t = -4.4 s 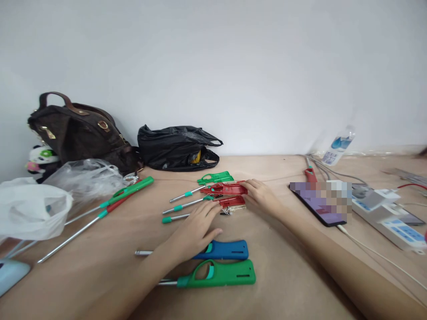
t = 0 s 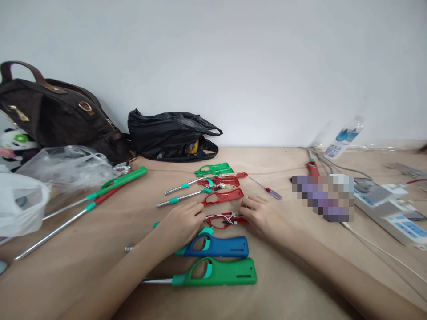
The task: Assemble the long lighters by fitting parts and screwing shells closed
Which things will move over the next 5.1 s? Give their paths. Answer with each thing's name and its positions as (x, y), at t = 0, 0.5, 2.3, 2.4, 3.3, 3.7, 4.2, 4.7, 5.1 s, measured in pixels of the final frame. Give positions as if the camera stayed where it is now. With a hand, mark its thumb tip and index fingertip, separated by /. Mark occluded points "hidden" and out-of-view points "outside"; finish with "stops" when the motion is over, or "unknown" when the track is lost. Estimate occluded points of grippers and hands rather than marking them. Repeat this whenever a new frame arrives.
teal lighter trigger: (207, 231) (207, 231) (205, 230) (204, 228) (203, 229) (215, 221) (221, 217) stops
left hand: (203, 219)/(202, 226) (201, 220)/(199, 227) (200, 224)/(199, 233) (197, 224)/(200, 233) (200, 225)/(201, 235) (210, 221)/(215, 223) (217, 215)/(220, 217) (219, 214)/(221, 218) (221, 212)/(221, 216)
right hand: (244, 213)/(239, 218) (244, 215)/(240, 219) (237, 222)/(235, 223) (236, 221)/(235, 224) (238, 217)/(238, 221) stops

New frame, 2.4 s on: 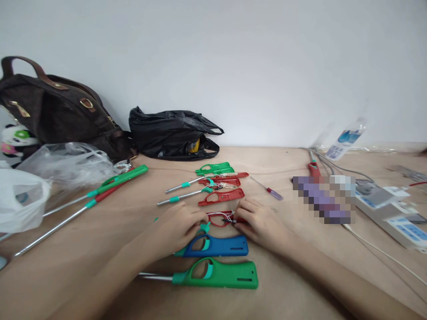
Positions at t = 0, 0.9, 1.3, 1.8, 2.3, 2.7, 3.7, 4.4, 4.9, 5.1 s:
teal lighter trigger: (205, 228) (204, 229) (216, 221) (221, 217) (223, 217) (224, 218) (225, 216) (225, 215) stops
left hand: (198, 223)/(201, 232) (201, 224)/(201, 234) (211, 220)/(215, 223) (217, 214)/(221, 216) (220, 213)/(222, 217) (222, 212)/(222, 216) (222, 214)/(222, 217) (221, 211)/(224, 216) (221, 209)/(223, 214) (221, 208)/(222, 211)

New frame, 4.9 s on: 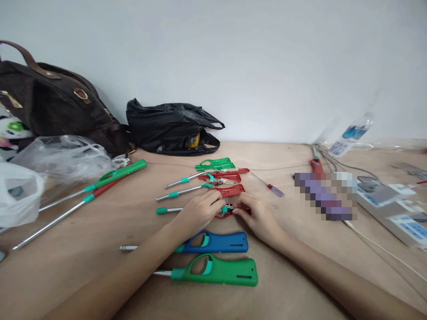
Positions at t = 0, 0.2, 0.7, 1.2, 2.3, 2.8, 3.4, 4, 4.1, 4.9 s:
left hand: (221, 205)/(223, 210) (221, 204)/(221, 207) (222, 209)/(217, 211) (219, 209)/(220, 210) (219, 205)/(218, 211) (218, 210)/(222, 212) (212, 209)/(218, 213) (210, 209)/(218, 213) (211, 209)/(219, 213) (214, 208)/(220, 213)

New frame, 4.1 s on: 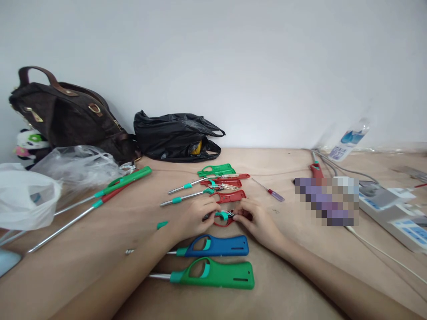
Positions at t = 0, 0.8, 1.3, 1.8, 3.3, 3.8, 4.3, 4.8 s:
left hand: (213, 213)/(220, 218) (215, 212)/(222, 217) (219, 215)/(220, 224) (222, 217)/(219, 225) (226, 219)/(219, 222) (224, 215)/(225, 218) stops

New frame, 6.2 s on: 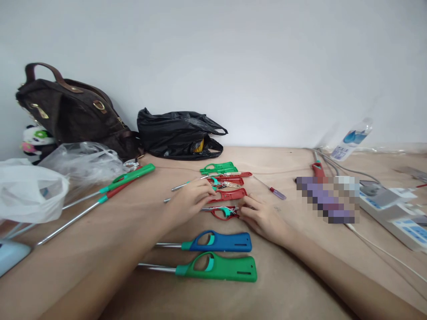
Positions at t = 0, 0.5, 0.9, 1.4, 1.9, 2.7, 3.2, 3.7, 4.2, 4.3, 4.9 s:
left hand: (210, 195)/(217, 199) (205, 210)/(209, 217) (205, 212)/(208, 218) (213, 209)/(210, 215) (214, 206)/(211, 212) (214, 205)/(212, 213) (215, 206)/(213, 213) (215, 205)/(213, 213) (216, 206)/(215, 211) (216, 206)/(214, 211) (215, 210)/(220, 216)
right hand: (241, 214)/(238, 220) (242, 213)/(239, 220) (238, 217)/(235, 217) (229, 210)/(226, 211) (226, 206)/(224, 209) (231, 209)/(229, 213) (231, 211)/(231, 216) (230, 211)/(229, 213) (232, 213)/(229, 213) (230, 215)/(229, 216) (233, 216)/(230, 217)

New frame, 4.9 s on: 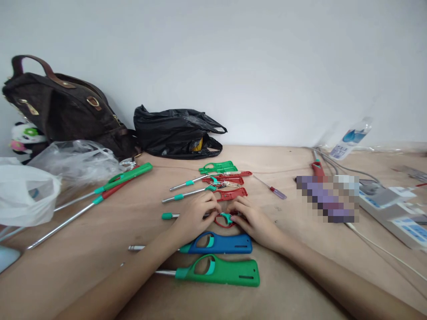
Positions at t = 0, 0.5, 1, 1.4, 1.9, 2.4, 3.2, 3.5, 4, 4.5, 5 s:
red lighter shell cover: (230, 194) (230, 194) (230, 194) (230, 194) (230, 194) (229, 187) (237, 200) (235, 205) (231, 212) stops
left hand: (215, 211)/(220, 217) (214, 211)/(220, 217) (210, 208)/(217, 210) (207, 214)/(207, 219) (207, 213)/(205, 219) (207, 213)/(204, 220) (204, 214)/(205, 222) (204, 214)/(206, 219) (201, 216)/(213, 214) stops
right hand: (234, 217)/(230, 218) (233, 216)/(232, 220) (232, 215)/(234, 222) (232, 214)/(231, 220) (240, 196)/(232, 192) (250, 191)/(246, 195) (242, 207)/(240, 197) (243, 210)/(237, 202) (244, 214)/(237, 201) (239, 218)/(234, 199) (237, 219)/(234, 206)

